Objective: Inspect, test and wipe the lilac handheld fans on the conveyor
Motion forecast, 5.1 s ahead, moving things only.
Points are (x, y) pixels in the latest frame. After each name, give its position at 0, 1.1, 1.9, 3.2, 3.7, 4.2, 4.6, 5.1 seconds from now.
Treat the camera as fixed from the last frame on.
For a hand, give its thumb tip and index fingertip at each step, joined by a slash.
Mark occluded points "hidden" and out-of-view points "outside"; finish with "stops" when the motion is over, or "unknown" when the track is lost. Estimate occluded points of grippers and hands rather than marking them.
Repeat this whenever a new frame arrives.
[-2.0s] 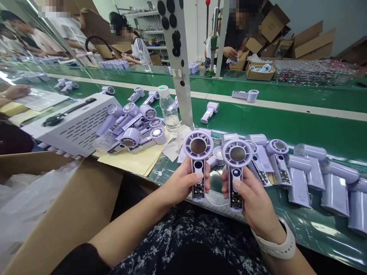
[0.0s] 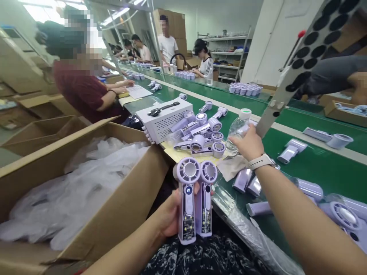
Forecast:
lilac handheld fan: (188, 195) (171, 171) (169, 171) (219, 188) (216, 193) (201, 189) (264, 197) (364, 254)
lilac handheld fan: (206, 195) (187, 163) (185, 164) (244, 193) (242, 201) (228, 188) (301, 224) outside
clear plastic water bottle: (239, 130) (223, 201) (215, 218) (235, 127) stops
off-white wiping cloth: (231, 166) (231, 166) (231, 166) (245, 192) (248, 207) (233, 181) (226, 168) (226, 168)
left hand: (181, 190)/(196, 193) (184, 182)/(179, 170) (178, 182)/(181, 168) (207, 167)/(229, 195) (207, 176)/(227, 205) (186, 173)/(213, 196) (271, 189)/(277, 191) outside
right hand: (227, 136)/(241, 124) (236, 173)/(223, 176) (224, 179)/(213, 186) (245, 196)/(242, 195) (254, 225)/(249, 231) (248, 181)/(245, 166) (312, 232)/(291, 203) outside

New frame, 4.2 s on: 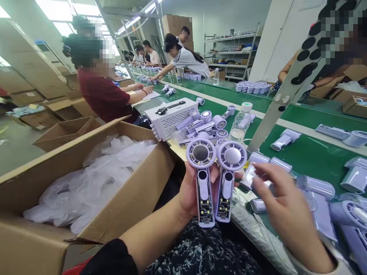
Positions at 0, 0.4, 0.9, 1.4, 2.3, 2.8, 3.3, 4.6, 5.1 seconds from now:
lilac handheld fan: (202, 177) (265, 188) outside (319, 223) (322, 223) (364, 240) outside hidden hidden
lilac handheld fan: (228, 177) (305, 217) outside outside outside outside outside hidden hidden
off-white wiping cloth: (238, 177) (230, 165) stops
lilac handheld fan: (284, 139) (284, 139) (284, 139) (284, 139) (284, 139) (284, 139) (284, 139) hidden (269, 163)
lilac handheld fan: (356, 174) (356, 174) (356, 174) (356, 174) (356, 174) (356, 174) (356, 174) hidden (312, 157)
left hand: (188, 161)/(214, 185) (272, 180)/(280, 184) outside (325, 217)/(324, 209) (325, 246)/(313, 207) unknown
right hand: (250, 173)/(248, 160) (315, 224)/(296, 198) outside outside outside/(366, 238) unknown

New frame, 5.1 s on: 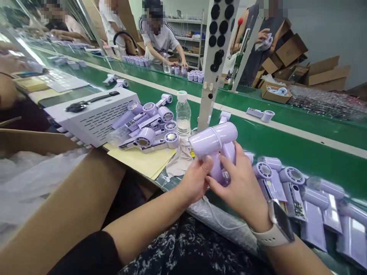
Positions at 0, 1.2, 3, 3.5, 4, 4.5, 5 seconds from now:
lilac handheld fan: (209, 151) (210, 169) (204, 165) (223, 179) (221, 180) (216, 175) (215, 177)
lilac handheld fan: (227, 142) (228, 162) (250, 173) (279, 192) (274, 192) (260, 193) (264, 195)
white charging cable: (225, 224) (221, 216) (231, 222) hidden hidden hidden hidden
left hand: (209, 156)/(224, 152) (194, 162)/(218, 173) (205, 172)/(210, 166) (231, 202)/(234, 179) (230, 204)/(233, 178) (225, 190)/(222, 176) (222, 192)/(224, 175)
right hand: (211, 177)/(216, 157) (221, 206)/(216, 221) (234, 194)/(235, 171) (263, 204)/(256, 194) (262, 205)/(252, 189) (254, 199)/(241, 189) (256, 198)/(243, 191)

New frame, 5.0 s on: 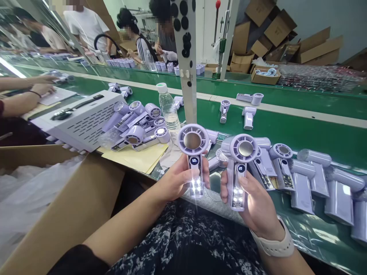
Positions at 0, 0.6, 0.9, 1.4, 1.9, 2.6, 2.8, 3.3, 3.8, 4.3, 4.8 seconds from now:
off-white wiping cloth: (171, 155) (171, 155) (171, 155) (171, 155) (167, 144) (174, 170) (178, 136) (178, 139) stops
lilac handheld fan: (194, 159) (193, 162) (195, 160) (185, 165) (115, 194) (144, 189) (121, 187) (137, 165) (206, 164) (218, 177) (204, 174)
lilac handheld fan: (240, 168) (239, 168) (237, 167) (221, 166) (138, 187) (158, 202) (144, 183) (190, 152) (300, 169) (256, 187) (249, 183)
left hand: (201, 170)/(206, 157) (201, 179)/(205, 161) (203, 176)/(205, 159) (181, 169)/(197, 165) (94, 182)/(131, 190) (128, 175)/(154, 195) (104, 173)/(136, 191) (126, 171)/(162, 167) (198, 146)/(217, 163) (213, 173)/(228, 169) (211, 186)/(218, 168)
right hand: (236, 173)/(226, 169) (236, 178)/(225, 178) (233, 178)/(223, 177) (215, 175)/(214, 156) (172, 158)/(168, 165) (159, 155)/(164, 162) (160, 124)/(169, 124) (176, 197)/(177, 171) (286, 186)/(272, 176) (272, 179)/(241, 180) (256, 173)/(242, 182)

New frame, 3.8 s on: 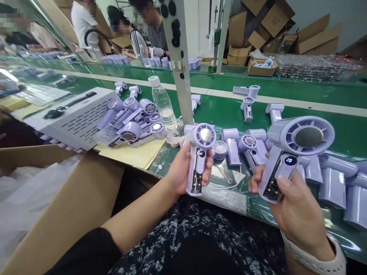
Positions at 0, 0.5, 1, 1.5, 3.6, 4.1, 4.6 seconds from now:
lilac handheld fan: (199, 155) (210, 167) (196, 164) (206, 165) outside hidden hidden
lilac handheld fan: (290, 155) (247, 174) (241, 171) (245, 169) outside hidden hidden
lilac handheld fan: (248, 108) (248, 108) (248, 108) (248, 108) (248, 108) (248, 108) (300, 72)
lilac handheld fan: (275, 112) (275, 112) (275, 112) (275, 112) (275, 112) (275, 112) (326, 68)
left hand: (191, 138)/(210, 154) (204, 163)/(219, 159) (202, 175)/(210, 159) (204, 169)/(209, 152) unknown
right hand: (276, 172)/(263, 163) (262, 166)/(233, 169) (247, 161)/(234, 171) (255, 160)/(240, 158) outside outside (275, 113)/(279, 111)

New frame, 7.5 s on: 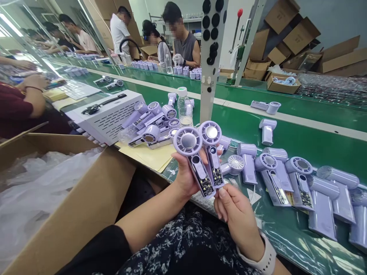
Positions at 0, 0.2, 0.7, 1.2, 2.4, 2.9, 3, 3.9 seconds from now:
lilac handheld fan: (194, 158) (199, 166) (174, 145) (128, 178) (182, 157) (168, 152) (168, 154) (166, 167)
lilac handheld fan: (213, 151) (216, 156) (190, 141) (154, 170) (203, 149) (191, 147) (190, 148) (191, 161)
white charging cable: (220, 194) (221, 196) (225, 200) (214, 204) (217, 189) (205, 185) (205, 186) (201, 212)
left hand: (173, 154)/(208, 167) (176, 161)/(210, 171) (154, 141)/(186, 153) (109, 174)/(151, 179) (165, 152)/(198, 162) (157, 155)/(193, 163) (158, 154)/(192, 162) (156, 168)/(192, 180)
right hand: (219, 187)/(219, 207) (222, 187)/(219, 206) (220, 174)/(220, 186) unknown

